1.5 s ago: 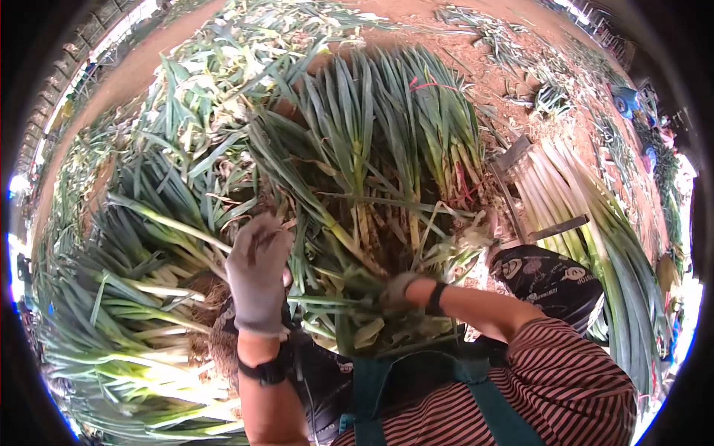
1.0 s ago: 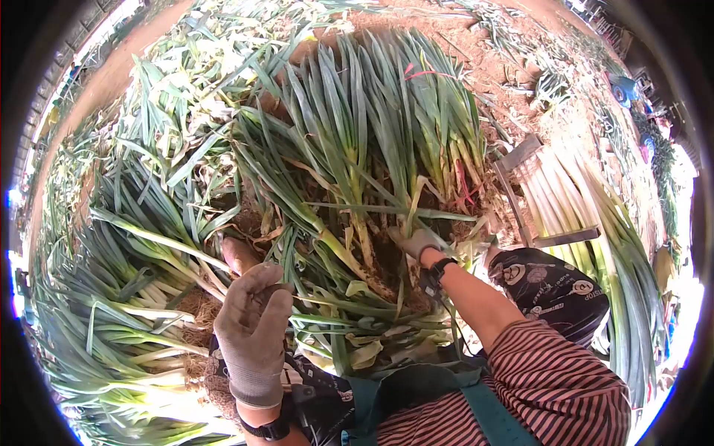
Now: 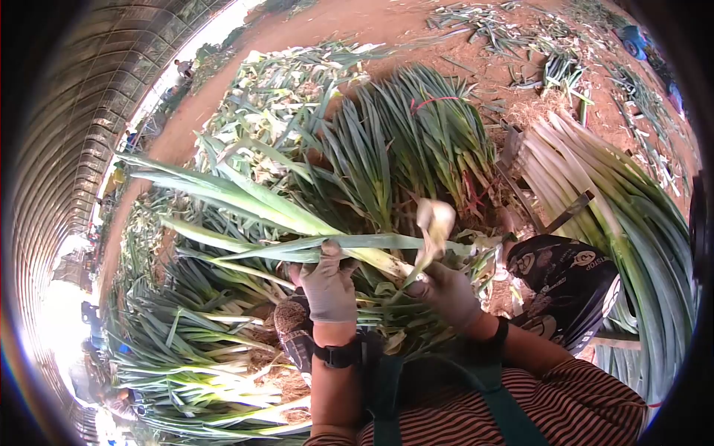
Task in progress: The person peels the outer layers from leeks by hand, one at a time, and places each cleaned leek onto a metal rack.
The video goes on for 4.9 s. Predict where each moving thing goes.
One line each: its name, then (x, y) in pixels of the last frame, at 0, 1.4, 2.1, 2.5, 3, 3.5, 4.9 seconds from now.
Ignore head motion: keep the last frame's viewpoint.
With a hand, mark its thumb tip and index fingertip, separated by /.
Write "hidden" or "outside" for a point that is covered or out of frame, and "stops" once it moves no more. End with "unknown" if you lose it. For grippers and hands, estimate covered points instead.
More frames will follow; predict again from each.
slender leek: (307, 223) (285, 229) (315, 201) (253, 253) (257, 254) (264, 235) (233, 329)
left hand: (329, 242)/(324, 237) (282, 238)/(286, 233) (413, 331)/(416, 318) (246, 260)/(280, 238) (292, 271)/(291, 265) (389, 326)/(385, 317) (252, 273)/(268, 281)
right hand: (411, 292)/(417, 274) (421, 298)/(420, 273) (421, 284)/(422, 260) (408, 322)/(398, 311) (409, 309)/(398, 308) (436, 282)/(425, 279) (460, 367)/(473, 364)

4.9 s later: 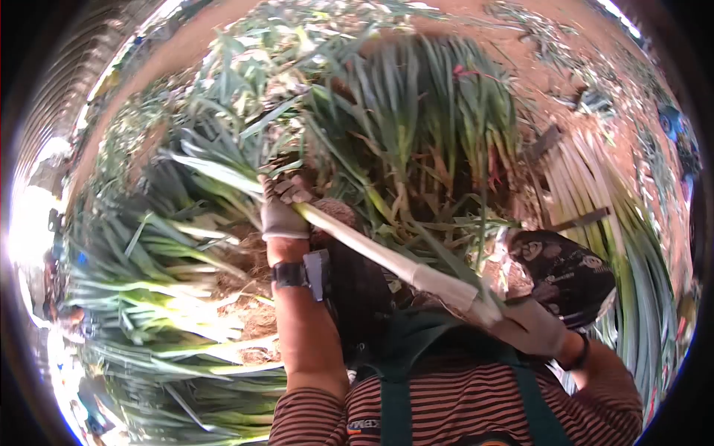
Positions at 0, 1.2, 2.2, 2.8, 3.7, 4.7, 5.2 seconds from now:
slender leek: (301, 207) (309, 215) (305, 222) (286, 232) (266, 245) (230, 168) (230, 168)
left hand: (261, 173)/(279, 186) (280, 178)/(293, 188) (275, 196)/(284, 191) (263, 222)/(277, 214) (272, 245)/(272, 230) (184, 214)/(193, 211) (217, 199)/(225, 196)
right hand: (494, 327)/(500, 328) (473, 329)/(476, 315) (423, 260)/(421, 252) (448, 221)/(466, 206) (382, 266)/(386, 259) (431, 209)/(438, 206) (396, 192)/(406, 195)

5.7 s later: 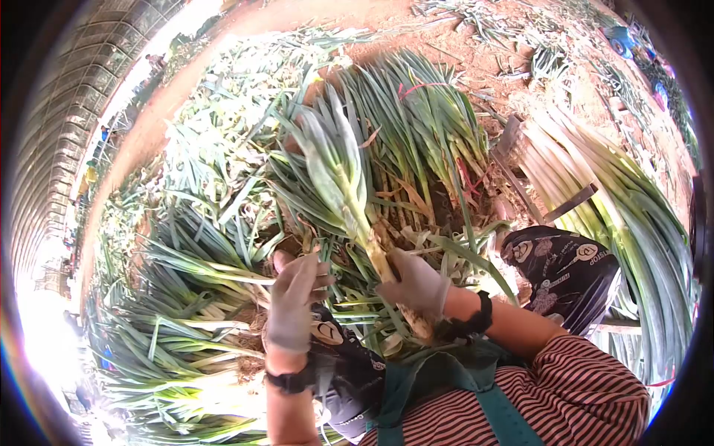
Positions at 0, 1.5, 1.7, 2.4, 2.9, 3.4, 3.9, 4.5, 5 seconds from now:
long leafy leek: (359, 223) (279, 267) (265, 268) (281, 287) (267, 286) (258, 283) (251, 318) (279, 332) (268, 328)
left hand: (306, 259)/(319, 259) (316, 278)/(332, 269) (309, 286)/(332, 281) (405, 316)/(411, 306) (255, 309)/(272, 282) (326, 306)/(328, 284) (361, 316)/(359, 299) (284, 350)/(279, 323) (226, 345)/(233, 321)
right hand: (382, 289)/(390, 266) (423, 340)/(426, 319) (431, 352)/(416, 356) (443, 368)/(434, 374) (427, 319)/(447, 294) (442, 358)/(430, 350) (447, 366)/(425, 341) (324, 340)/(317, 324) (402, 280)/(400, 274)

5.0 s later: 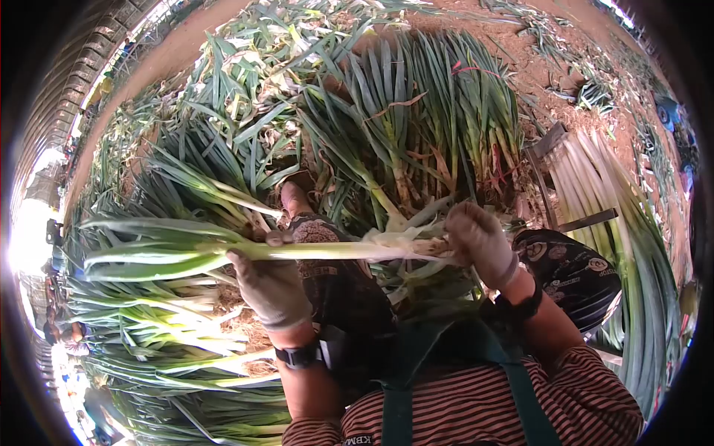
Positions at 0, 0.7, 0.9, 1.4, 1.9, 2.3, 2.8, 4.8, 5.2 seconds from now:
long leafy leek: (273, 251) (281, 236) (289, 239) (319, 233) (272, 225) (216, 199) stops
thick leek: (368, 184) (368, 184) (368, 184) (368, 184) (368, 184) (368, 184) (360, 179) (297, 208) (289, 178)
left hand: (228, 255)/(245, 228) (215, 214)/(247, 196) (228, 209)/(257, 193) (262, 190)/(285, 191) (203, 181)/(234, 172) (143, 231)/(158, 223) (213, 237)/(225, 231) (410, 240)/(417, 233) (333, 230)/(354, 218)
right hand: (453, 224)/(446, 220) (406, 277)/(388, 227) (347, 294)/(363, 298) (515, 349)/(526, 345) (519, 288)/(521, 289) (414, 247)/(424, 242) (383, 219)/(396, 219) (464, 280)/(427, 310) (458, 280)/(466, 264)

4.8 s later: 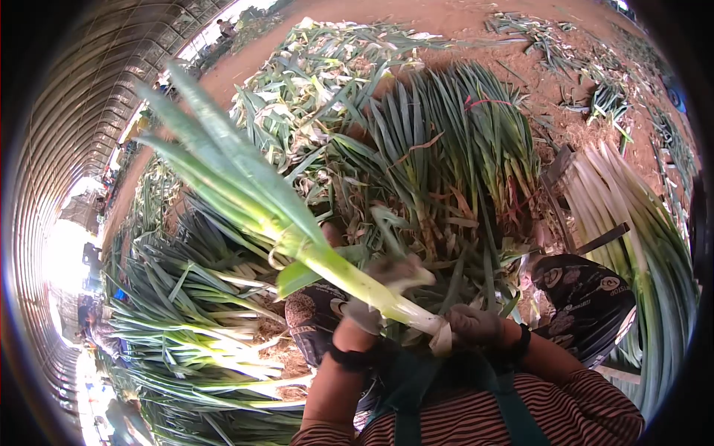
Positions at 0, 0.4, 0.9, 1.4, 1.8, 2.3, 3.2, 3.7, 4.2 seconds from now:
thick leek: (318, 256) (310, 233) (318, 231) (329, 219) (342, 241) (364, 191) (308, 227) (300, 237) (304, 230)
left hand: (410, 279)/(418, 273) (342, 274)/(361, 263) (303, 236)/(314, 224) (330, 232)/(328, 226) (359, 262)/(350, 262) (371, 306)/(386, 309) (370, 273)/(380, 282) (335, 276)/(340, 267) (372, 293)/(377, 299)
right hand: (452, 312)/(426, 338) (446, 312)/(458, 298) (458, 291)/(475, 271) (439, 307)/(453, 293) (433, 316)/(450, 301) (446, 304)/(446, 290) (437, 318)/(433, 309) (432, 315)/(449, 307) (438, 305)/(451, 305)

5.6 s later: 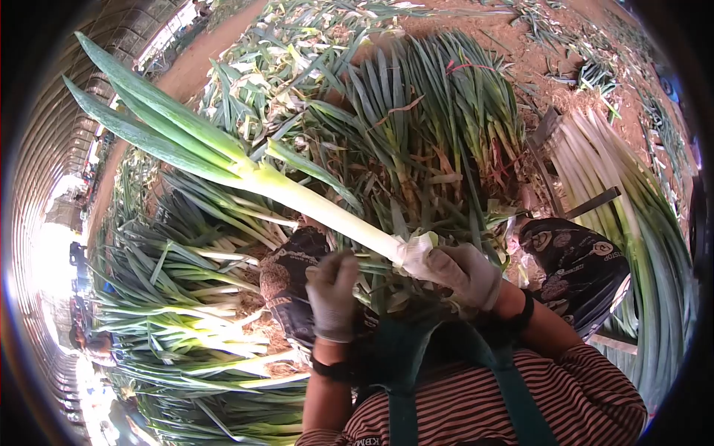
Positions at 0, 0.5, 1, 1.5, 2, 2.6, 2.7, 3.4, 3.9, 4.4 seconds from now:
thick leek: (273, 185) (269, 231) (277, 258) (288, 263) (289, 258) (298, 250) (293, 258) (287, 264) (287, 263) (294, 262)
left hand: (357, 263)/(354, 254) (253, 222)/(279, 216) (237, 231)/(258, 226) (224, 239)/(244, 238) (242, 240)/(262, 236) (248, 234)/(268, 230) (249, 233)/(269, 229) (244, 255)/(263, 244) stops
right hand: (435, 260)/(422, 266) (357, 285)/(364, 247) (458, 322)/(478, 312) (424, 288)/(384, 233) (416, 296)/(401, 302) (438, 300)/(434, 264) (416, 289)/(411, 267) (380, 278)/(380, 261) (372, 256)/(369, 244) (465, 257)/(460, 247)

